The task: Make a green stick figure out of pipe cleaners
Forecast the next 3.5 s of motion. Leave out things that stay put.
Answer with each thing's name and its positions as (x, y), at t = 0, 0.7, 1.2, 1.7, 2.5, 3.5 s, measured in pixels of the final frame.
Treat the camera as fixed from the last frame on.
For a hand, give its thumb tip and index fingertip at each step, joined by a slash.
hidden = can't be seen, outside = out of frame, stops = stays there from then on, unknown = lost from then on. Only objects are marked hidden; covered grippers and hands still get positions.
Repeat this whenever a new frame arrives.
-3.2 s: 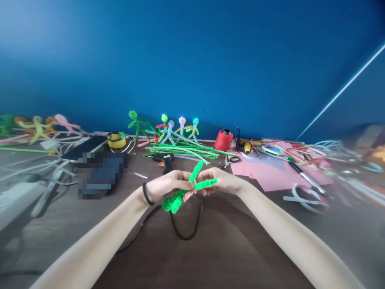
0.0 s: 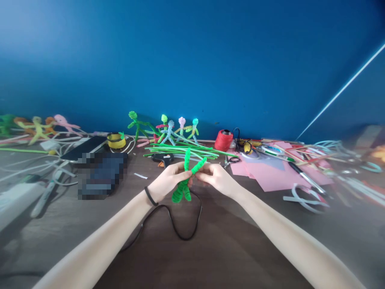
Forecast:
green pipe cleaner stick figure: (185, 178) (190, 174) (190, 172) (186, 179) (184, 185) (185, 181)
left hand: (195, 173)/(196, 174) (194, 177)/(192, 180) (190, 174)/(190, 176) (196, 173)/(196, 177) (194, 179)/(193, 185) (195, 176)/(194, 180)
right hand: (196, 175)/(195, 178) (195, 172)/(198, 180) (193, 177)/(197, 180) (196, 178)/(196, 179) (195, 180)/(194, 179) (194, 180)/(196, 187)

